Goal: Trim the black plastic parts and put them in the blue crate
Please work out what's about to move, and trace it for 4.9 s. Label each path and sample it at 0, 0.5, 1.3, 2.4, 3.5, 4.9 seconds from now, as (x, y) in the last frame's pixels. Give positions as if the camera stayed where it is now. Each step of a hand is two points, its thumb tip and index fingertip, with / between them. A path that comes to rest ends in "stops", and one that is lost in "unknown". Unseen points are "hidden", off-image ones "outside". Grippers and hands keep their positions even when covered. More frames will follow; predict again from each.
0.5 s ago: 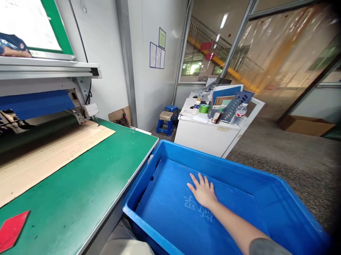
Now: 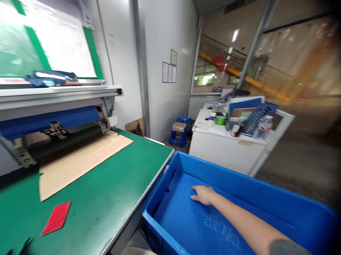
blue utility knife: hidden hidden outside (7, 217) (22, 245) (12, 214)
curved black plastic part: (22, 249) (22, 249) (22, 249) (22, 249) (22, 249) outside

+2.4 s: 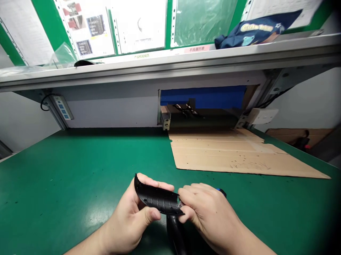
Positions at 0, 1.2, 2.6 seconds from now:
blue utility knife: (205, 197) (196, 226) (205, 194)
curved black plastic part: (158, 198) (141, 185) (143, 188)
curved black plastic part: (176, 236) (176, 236) (155, 194)
left hand: (159, 210)/(158, 189) (139, 172)/(145, 169) (151, 183)/(153, 185)
right hand: (180, 216)/(192, 211) (187, 235)/(188, 241) (171, 210)/(179, 204)

